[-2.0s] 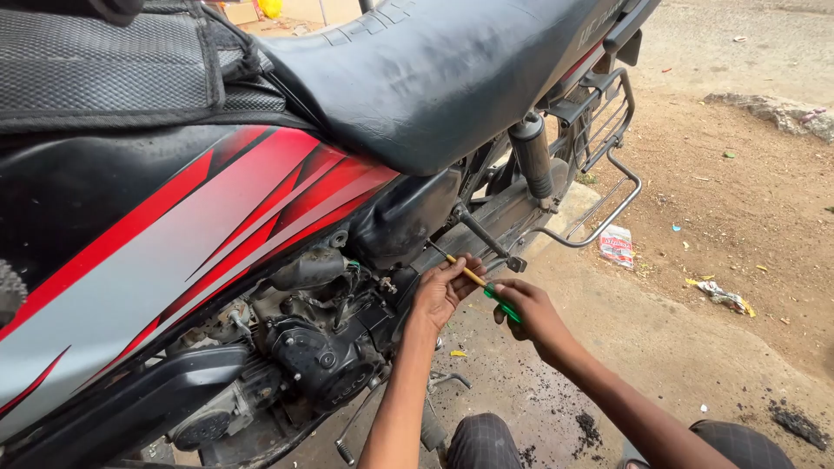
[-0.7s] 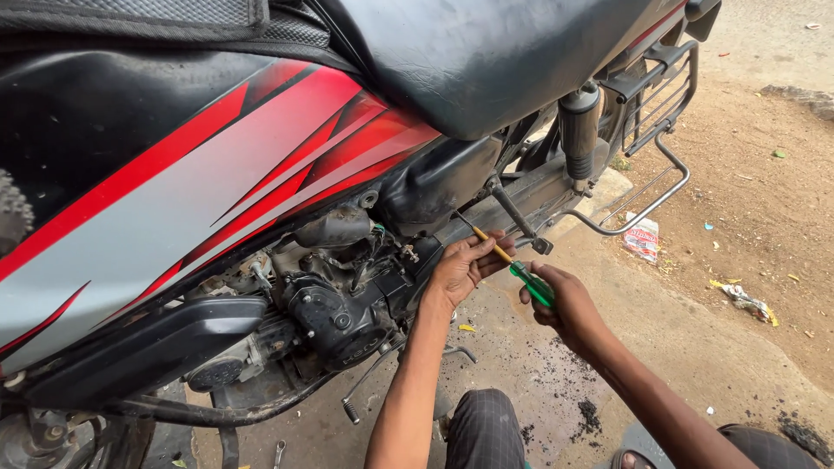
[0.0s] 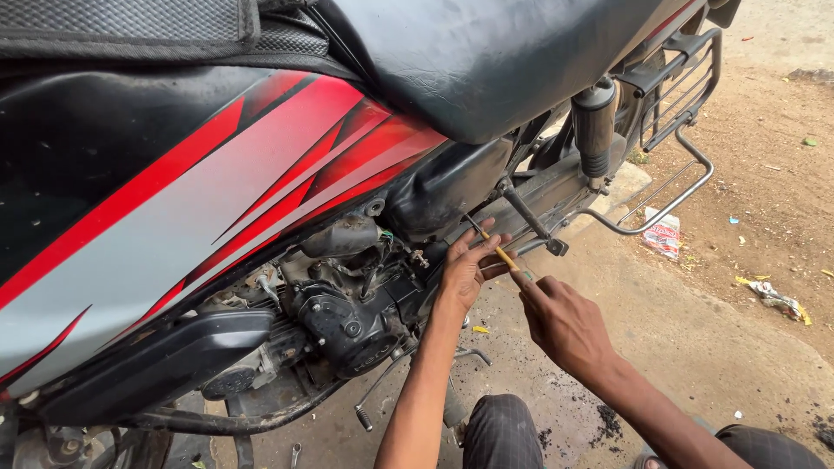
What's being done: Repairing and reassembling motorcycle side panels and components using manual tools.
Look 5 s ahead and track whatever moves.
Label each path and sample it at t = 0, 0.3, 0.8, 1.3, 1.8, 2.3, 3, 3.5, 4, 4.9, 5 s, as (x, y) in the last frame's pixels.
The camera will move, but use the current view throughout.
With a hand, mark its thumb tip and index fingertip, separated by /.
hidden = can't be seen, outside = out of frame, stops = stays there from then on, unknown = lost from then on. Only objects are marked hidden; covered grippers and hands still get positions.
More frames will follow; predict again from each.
green-handled screwdriver with yellow shaft: (508, 262) (524, 256) (597, 179) (594, 166) (595, 172) (590, 164) (593, 160) (592, 164) (579, 162) (457, 251) (447, 247)
left hand: (496, 239)/(492, 220) (506, 224)/(483, 199) (578, 149)/(578, 149) (576, 142)/(578, 145) (570, 147)/(580, 144) (575, 142)/(574, 146) (569, 136)/(579, 134) (573, 141)/(573, 148) (561, 138)/(562, 141) (413, 211)/(431, 202) (405, 212)/(423, 202)
right hand: (522, 296)/(517, 261) (539, 272)/(534, 253) (608, 205)/(612, 186) (621, 195)/(608, 173) (618, 190)/(612, 167) (613, 196)/(613, 168) (620, 184)/(617, 171) (610, 191)/(613, 163) (598, 185)/(596, 160) (483, 293)/(468, 260) (473, 291)/(460, 258)

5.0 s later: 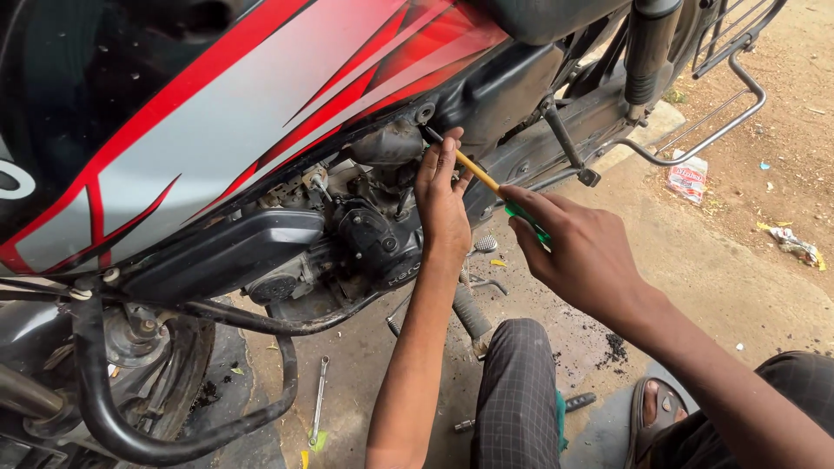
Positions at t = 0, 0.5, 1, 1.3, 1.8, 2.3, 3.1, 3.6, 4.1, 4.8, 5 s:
green-handled screwdriver with yellow shaft: (487, 180) (479, 174) (480, 177) (486, 178) (485, 177) (467, 174) hidden hidden (552, 149) (564, 201) (537, 229)
left hand: (444, 142)/(463, 133) (436, 137)/(457, 128) (459, 144)/(469, 147) (466, 153)/(475, 156) (470, 155)/(480, 156) (454, 166)/(499, 154) unknown
right hand: (515, 223)/(503, 189) (507, 221)/(495, 189) (507, 217)/(509, 182) (503, 212)/(512, 177) (497, 219)/(505, 171) (509, 230)/(481, 176) unknown

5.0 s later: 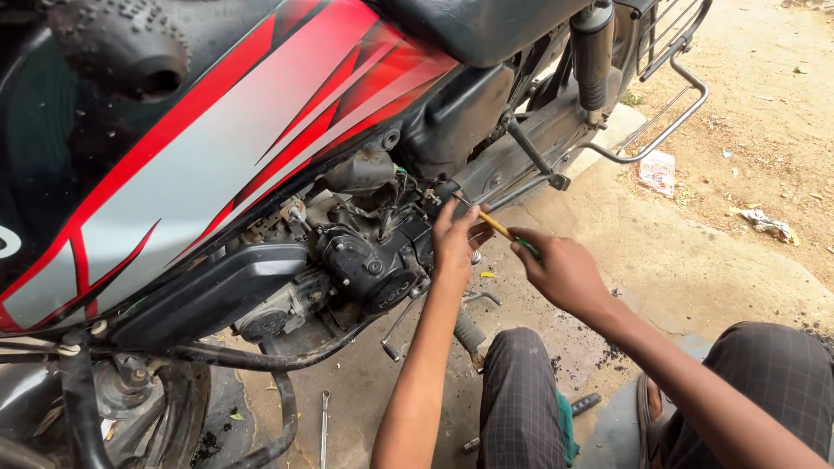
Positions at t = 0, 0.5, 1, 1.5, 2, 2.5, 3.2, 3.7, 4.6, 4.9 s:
green-handled screwdriver with yellow shaft: (499, 229) (475, 225) (493, 220) (502, 213) (500, 209) (539, 182) (544, 130) (543, 126) (446, 222) (439, 218)
left hand: (474, 207)/(458, 193) (455, 210)/(453, 196) (458, 199)/(468, 190) (482, 193)/(471, 179) (480, 191)/(473, 179) (517, 156)/(521, 150) (529, 111)/(535, 109) (529, 160)/(534, 153) (403, 203)/(414, 189) (401, 195)/(412, 183)
right hand: (515, 245)/(512, 231) (508, 253)/(488, 224) (499, 234)/(497, 221) (524, 227)/(522, 213) (543, 237)/(521, 206) (564, 201)/(562, 183) (564, 150)/(563, 132) (585, 152)/(564, 125) (465, 255)/(461, 228) (457, 255)/(454, 225)

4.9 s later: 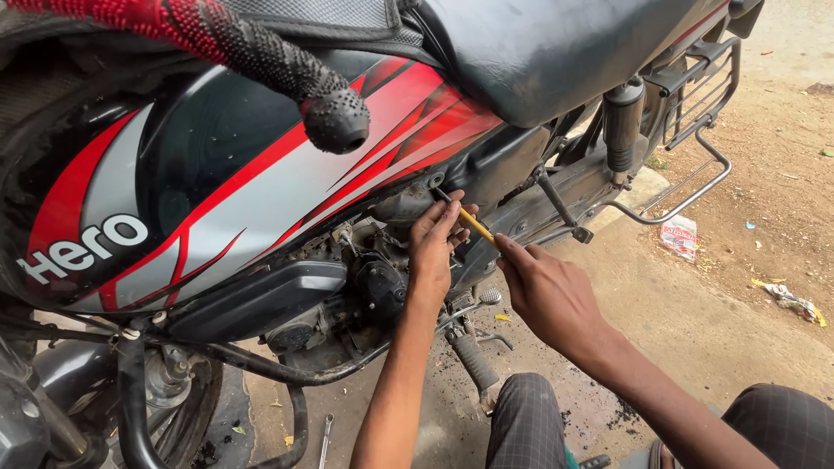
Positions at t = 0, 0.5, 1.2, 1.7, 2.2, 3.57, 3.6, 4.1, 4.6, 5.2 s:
green-handled screwdriver with yellow shaft: (481, 229) (475, 222) (469, 207) (474, 292) (401, 418) (444, 421) stops
green cloth rag: (572, 454) (572, 454) (572, 454) (572, 454) hidden (575, 344) (574, 339) (652, 285) (446, 360) (494, 365)
black plastic motorcycle side panel: hidden hidden hidden hidden hidden outside outside (484, 362) (522, 382) (502, 350)
left hand: (452, 202)/(462, 193) (454, 205)/(477, 192) (446, 202)/(477, 196) (457, 284)/(480, 285) (409, 429)/(402, 425) outside outside/(387, 462) (462, 379)/(466, 335) (432, 326)/(446, 304) (447, 290)/(458, 269)
right hand: (500, 262)/(499, 236) (493, 257)/(488, 223) (474, 247)/(486, 218) (476, 304)/(492, 284) (547, 411)/(544, 388) (595, 319)/(589, 326) (598, 316)/(591, 321) (714, 259)/(687, 266) (462, 366)/(459, 332) (515, 386)/(494, 359)

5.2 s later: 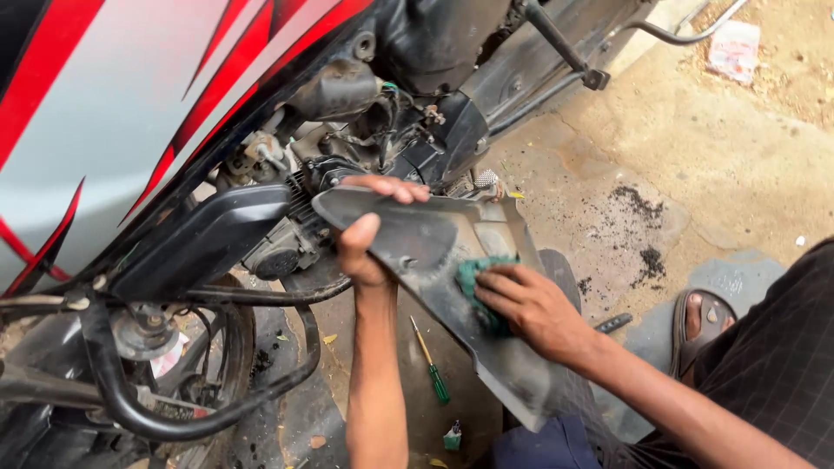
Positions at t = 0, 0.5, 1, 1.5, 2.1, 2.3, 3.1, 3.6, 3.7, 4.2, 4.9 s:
green cloth rag: (485, 287) (547, 191) (443, 203) (432, 229) (382, 247) (424, 266) (425, 207) (460, 265) (463, 291) (481, 264) (460, 200)
black plastic motorcycle side panel: (456, 287) (349, 193) (391, 214) (380, 203) (409, 192) (396, 197) (381, 197) (383, 199) (383, 200) stops
left hand: (372, 224)/(389, 192) (283, 230)/(272, 161) (349, 216)/(355, 165) (310, 206)/(308, 159) (321, 206)/(331, 163) (311, 203)/(319, 164) (325, 196)/(335, 143) (330, 196)/(341, 148) stops
right hand: (502, 313)/(472, 287) (582, 172)/(558, 171) (467, 227)/(434, 204) (449, 228)/(422, 205) (389, 249)/(388, 220) (424, 263)/(413, 244) (459, 212)/(432, 182) (469, 267)/(449, 252) (471, 267)/(456, 254) (487, 254)/(474, 240) (468, 227)/(472, 207)

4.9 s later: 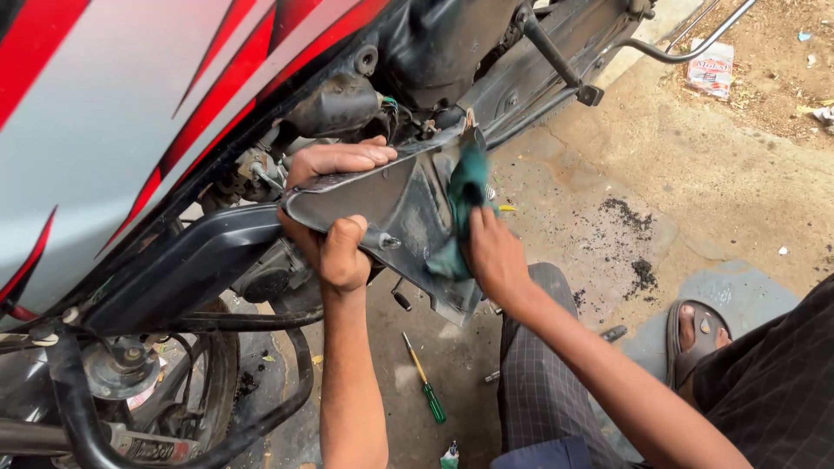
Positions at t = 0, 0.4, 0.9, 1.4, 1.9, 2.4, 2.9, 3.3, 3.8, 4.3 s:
green cloth rag: (464, 208) (449, 194) (442, 192) (378, 216) (450, 223) (586, 324) (751, 382) (682, 295) (559, 277) hidden
black plastic motorcycle side panel: (407, 215) (401, 226) (393, 229) (440, 186) (493, 240) (446, 254) (517, 322) (456, 335) (440, 393) (481, 433)
left hand: (358, 212)/(368, 163) (354, 223)/(365, 169) (351, 231)/(361, 174) (287, 239)/(369, 179) (374, 193)/(410, 188) (306, 195)/(355, 188) (263, 238)/(311, 229) (295, 337)/(281, 342) (344, 455)/(317, 463) outside
right hand: (472, 235)/(476, 216) (455, 208)/(461, 182) (444, 201)/(454, 186) (394, 247)/(404, 216) (459, 265)/(449, 243) (601, 302)/(615, 313) (694, 393)/(690, 328) (630, 259)/(632, 256) (564, 280)/(566, 274) (457, 151)/(444, 177)

